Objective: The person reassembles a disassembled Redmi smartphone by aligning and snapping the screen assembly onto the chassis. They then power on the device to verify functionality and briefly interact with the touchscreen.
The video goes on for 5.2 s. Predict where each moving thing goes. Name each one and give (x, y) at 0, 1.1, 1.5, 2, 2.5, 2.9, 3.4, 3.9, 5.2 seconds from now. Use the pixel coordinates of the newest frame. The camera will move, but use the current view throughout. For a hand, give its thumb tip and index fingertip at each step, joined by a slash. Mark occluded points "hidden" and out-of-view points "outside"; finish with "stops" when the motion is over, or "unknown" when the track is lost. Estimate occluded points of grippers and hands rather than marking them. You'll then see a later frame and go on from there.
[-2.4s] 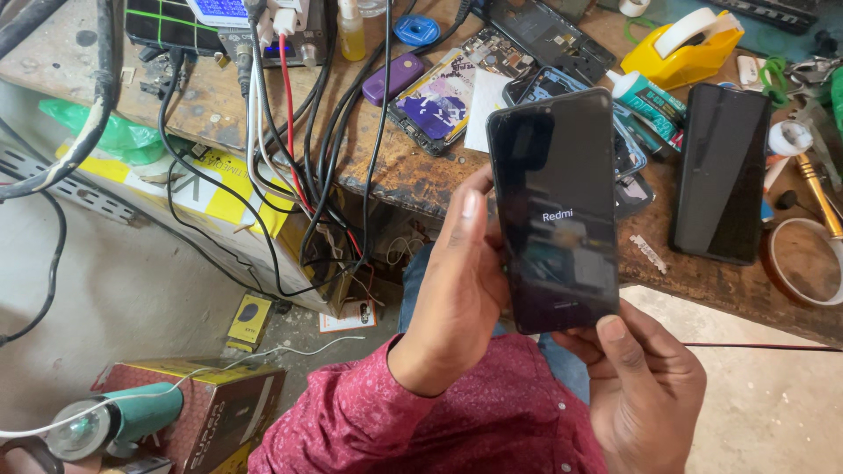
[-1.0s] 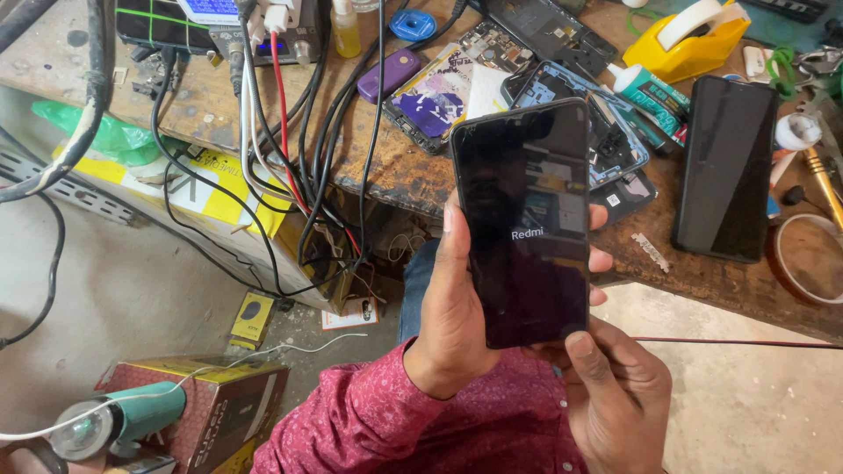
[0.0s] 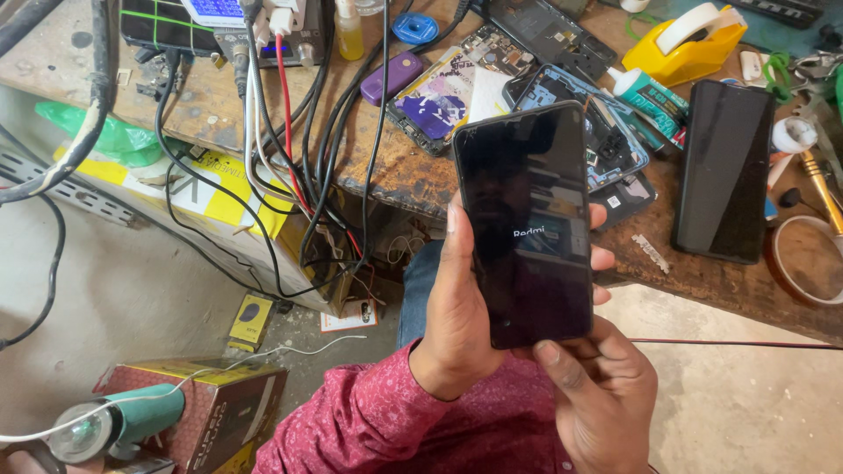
Redmi smartphone with no back cover: (526, 226) (476, 239) (491, 222) (491, 219) stops
left hand: (443, 205)/(556, 183) (436, 194)/(509, 181) (453, 168)/(526, 168) (454, 166)/(520, 160) (457, 161)/(520, 158) (461, 158)/(521, 153) (465, 156)/(526, 150) (465, 159)/(522, 152) (466, 160)/(522, 156)
right hand: (548, 350)/(552, 313) (536, 344)/(555, 329) (568, 345)/(583, 332) (596, 337)/(609, 323) (731, 262)/(738, 257) (733, 267)/(742, 261) (734, 265)/(743, 260) (730, 270)/(745, 261) (725, 226)/(791, 207)

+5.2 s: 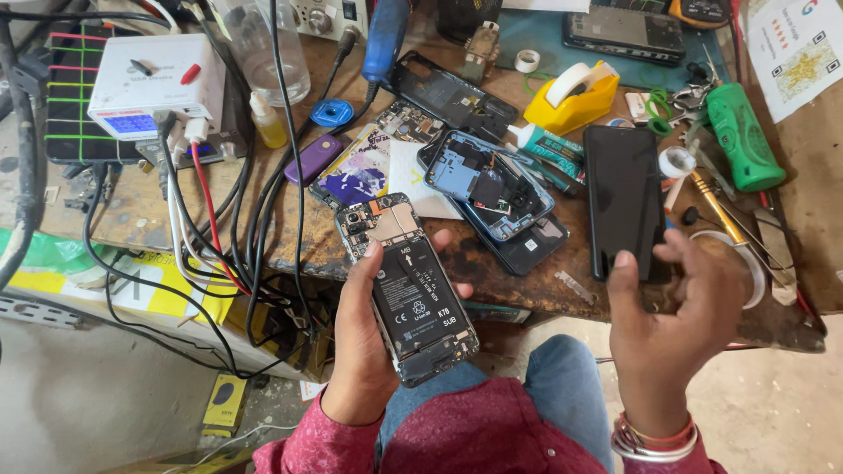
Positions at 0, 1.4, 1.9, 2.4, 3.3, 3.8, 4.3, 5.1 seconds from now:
Redmi smartphone with no back cover: (407, 288) (415, 274) (417, 273) (415, 275) stops
left hand: (367, 242)/(426, 226) (379, 228)/(434, 218) stops
right hand: (622, 264)/(671, 241) (667, 241)/(702, 189) (663, 239)/(666, 191) (673, 255)/(684, 201) (696, 251)/(671, 230) (680, 252)/(688, 205) (681, 251)/(684, 210) (729, 264)/(681, 232)

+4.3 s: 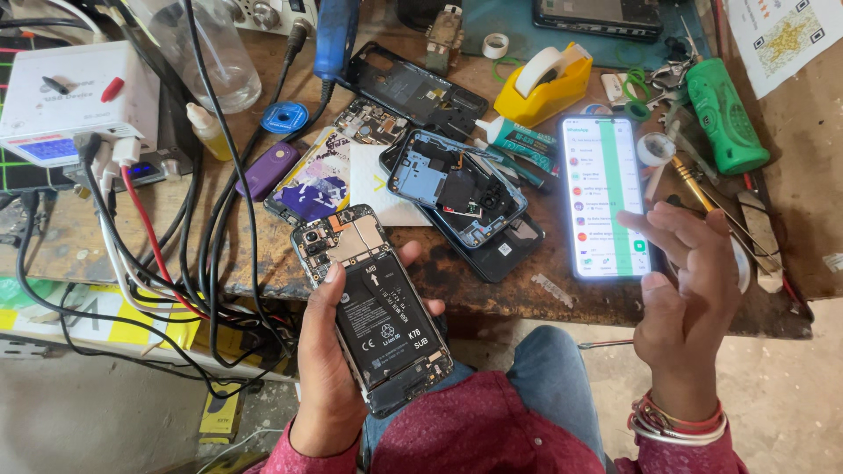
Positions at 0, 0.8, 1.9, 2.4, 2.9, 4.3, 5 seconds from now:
right hand: (654, 269)/(657, 221) (704, 288)/(654, 248) (713, 284)/(679, 264) (660, 284)/(660, 230) (638, 283)/(646, 222) (649, 277)/(668, 219) (652, 273)/(679, 209)

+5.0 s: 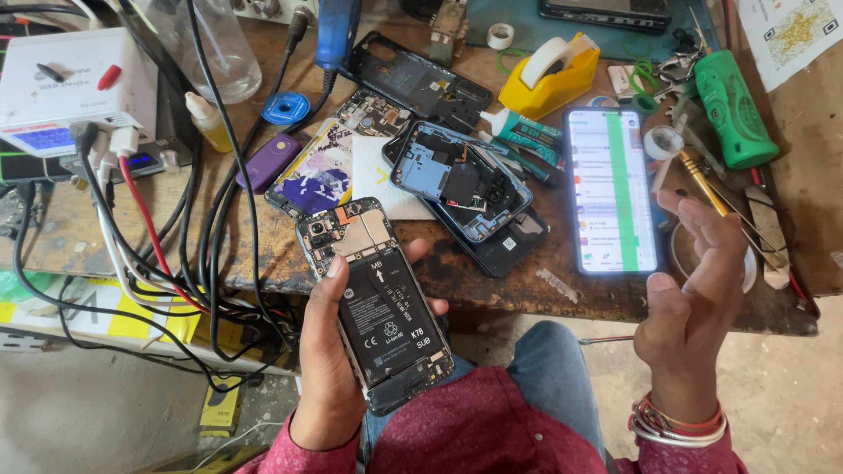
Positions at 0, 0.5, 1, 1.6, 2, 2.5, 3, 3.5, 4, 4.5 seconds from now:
Redmi smartphone with no back cover: (374, 304) (375, 304) (398, 301) (379, 232) (359, 246) (351, 204) (378, 176) (362, 215) (374, 198) (377, 189)
left hand: (327, 259)/(402, 242) (331, 258)/(403, 242) (350, 250)/(417, 228) (303, 181)/(402, 160) (264, 207)/(381, 181) (285, 190)/(369, 161) (270, 158)/(385, 125) (206, 224)/(372, 156) (228, 212)/(392, 148) (236, 203)/(399, 144)
right hand: (663, 269)/(691, 204) (661, 272)/(686, 208) (648, 277)/(691, 208) (657, 280)/(702, 210) (706, 311)/(721, 235) (700, 281)/(707, 222) (717, 258)/(722, 204) (720, 278)/(726, 225) (698, 260)/(714, 208) (700, 250)/(711, 204)

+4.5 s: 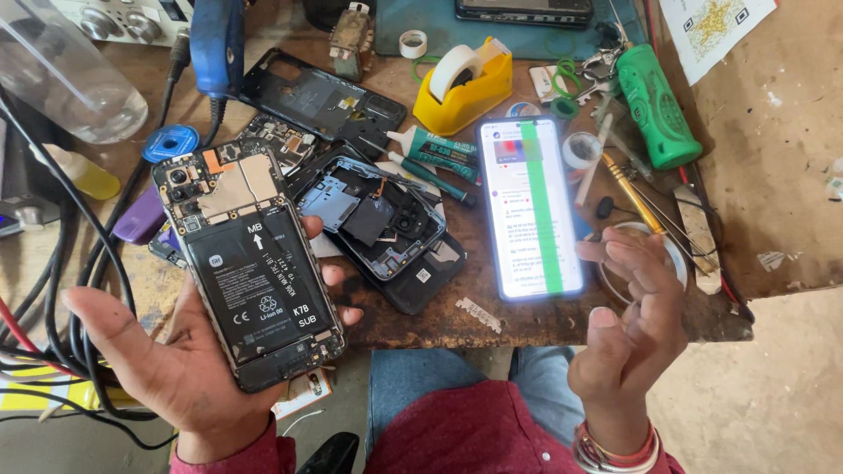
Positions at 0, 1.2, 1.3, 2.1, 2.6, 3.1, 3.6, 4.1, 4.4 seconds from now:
left hand: (62, 310)/(266, 212) (48, 314)/(260, 210) (35, 305)/(262, 207) (39, 305)/(263, 208) (41, 305)/(262, 208) (39, 304)/(259, 202) (41, 308)/(256, 205) (52, 312)/(261, 206) (55, 312)/(264, 211)
right hand: (604, 304)/(618, 247) (601, 310)/(613, 249) (600, 309)/(609, 250) (598, 308)/(605, 259) (592, 313)/(625, 248) (560, 307)/(606, 235) (573, 314)/(618, 241) (581, 306)/(596, 242) (627, 289)/(640, 229)

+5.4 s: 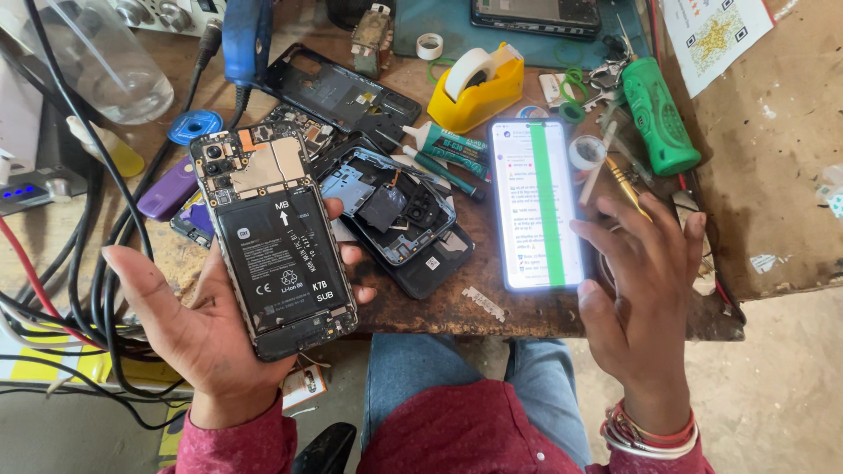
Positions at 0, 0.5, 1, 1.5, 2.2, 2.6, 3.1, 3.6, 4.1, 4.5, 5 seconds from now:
right hand: (584, 280)/(577, 225) (587, 279)/(584, 223) (585, 278)/(578, 228) (585, 277)/(573, 227) (585, 277)/(583, 224) (587, 282)/(583, 228) (581, 277)/(568, 242) (582, 279)/(582, 221) (585, 282)/(581, 237) (585, 282)/(581, 237) (580, 282)/(578, 223)

